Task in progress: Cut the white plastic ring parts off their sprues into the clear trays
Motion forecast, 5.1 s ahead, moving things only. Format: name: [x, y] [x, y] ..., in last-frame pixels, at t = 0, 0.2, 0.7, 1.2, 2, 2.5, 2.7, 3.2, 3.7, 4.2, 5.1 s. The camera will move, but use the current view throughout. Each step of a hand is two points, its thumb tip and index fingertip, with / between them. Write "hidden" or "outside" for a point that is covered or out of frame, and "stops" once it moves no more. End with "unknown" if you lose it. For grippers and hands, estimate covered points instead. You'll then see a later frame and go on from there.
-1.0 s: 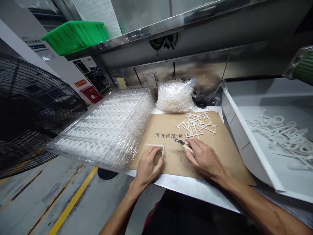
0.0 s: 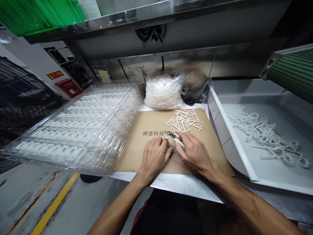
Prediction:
white-handled cutting pliers: [176, 138] [177, 136] [177, 135] [177, 136] [171, 143] stops
white plastic ring: hidden hidden [171, 139] [163, 138] [156, 136] [157, 139] stops
white T-shaped plastic sprue: hidden hidden [166, 134] [167, 133] [169, 131] [170, 136] [170, 136] [173, 137] [174, 138] [175, 138] [203, 149]
left hand: [170, 147]/[167, 146] [171, 144]/[170, 144] [170, 141]/[168, 142] [161, 143]/[161, 143] [157, 138]/[156, 132] [156, 140]/[157, 134] [157, 141]/[157, 134] [158, 142]/[158, 135] [158, 142]/[159, 135] [158, 143]/[159, 135] [158, 142]/[157, 136]
right hand: [178, 143]/[176, 136] [179, 141]/[178, 134] [181, 140]/[179, 135] [180, 140]/[178, 135] [174, 145]/[169, 147] [173, 146]/[170, 150] [172, 145]/[169, 150] [173, 146]/[171, 152] [173, 146]/[172, 155] [173, 146]/[173, 155] [174, 147]/[171, 150]

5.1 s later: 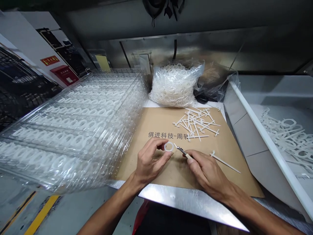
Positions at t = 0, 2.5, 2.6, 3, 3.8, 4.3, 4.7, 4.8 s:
white-handled cutting pliers: [185, 154] hidden [170, 196] [167, 190] [175, 174] [186, 145] [191, 141] [192, 139]
left hand: [169, 150]/[168, 143] [190, 157]/[192, 145] [199, 157]/[201, 142] [200, 150]/[205, 144] [193, 136]/[197, 123] [185, 131]/[187, 120] [186, 133]/[188, 122] [186, 134]/[188, 122]

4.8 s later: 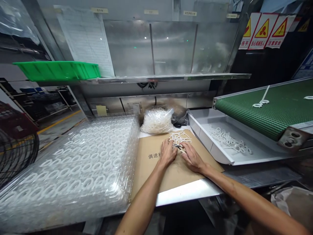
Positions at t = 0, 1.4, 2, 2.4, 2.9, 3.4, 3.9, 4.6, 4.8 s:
white-handled cutting pliers: [180, 148] [182, 142] [179, 138] [180, 140] [178, 142] stops
right hand: [183, 153]/[179, 144] [182, 147]/[179, 140] [180, 142]/[177, 134] [181, 145]/[178, 137] stops

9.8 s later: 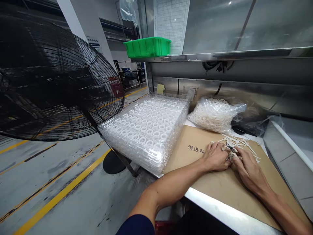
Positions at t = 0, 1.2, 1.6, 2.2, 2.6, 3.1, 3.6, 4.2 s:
white-handled cutting pliers: [233, 151] [241, 149] [240, 150] [238, 152] [237, 154] [232, 153] stops
white plastic ring: hidden hidden hidden outside [258, 147] [201, 151] [198, 156] [201, 165]
white plastic sprue with ring: hidden hidden hidden hidden [265, 156] [211, 155] [205, 156] [213, 166]
left hand: [232, 162]/[229, 154] [254, 140]/[255, 131] outside outside [266, 146]/[254, 147] [206, 152]/[200, 151] [199, 157]/[200, 158] [202, 169]/[203, 163]
right hand: [234, 158]/[233, 148] [239, 154]/[242, 147] unknown

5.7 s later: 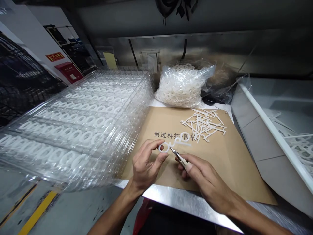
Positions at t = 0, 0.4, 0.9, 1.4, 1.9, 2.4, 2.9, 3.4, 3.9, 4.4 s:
white-handled cutting pliers: [180, 159] [180, 159] [180, 159] [181, 159] [181, 159] [178, 157] [185, 153] [184, 155] [182, 159] [179, 162]
white plastic ring: [164, 148] [165, 148] [165, 149] [166, 150] [166, 150] [162, 146] [164, 162] [43, 104] hidden hidden
white plastic sprue with ring: [181, 140] [182, 141] [183, 142] [185, 143] [185, 141] [224, 141] stops
left hand: [166, 152]/[164, 143] [167, 153]/[165, 143] [167, 153]/[166, 144] [168, 155]/[167, 144] [169, 154]/[168, 145] [163, 150]/[162, 141] [162, 165]/[168, 152] [54, 120]/[62, 93] [99, 70]/[101, 72] [116, 70]/[117, 73]
right hand: [185, 162]/[176, 165] [185, 162]/[177, 166] [184, 161]/[179, 170] [185, 162]/[182, 173] [186, 163]/[186, 177] [184, 161]/[183, 173] [189, 157]/[181, 161] [187, 160]/[180, 159] unknown

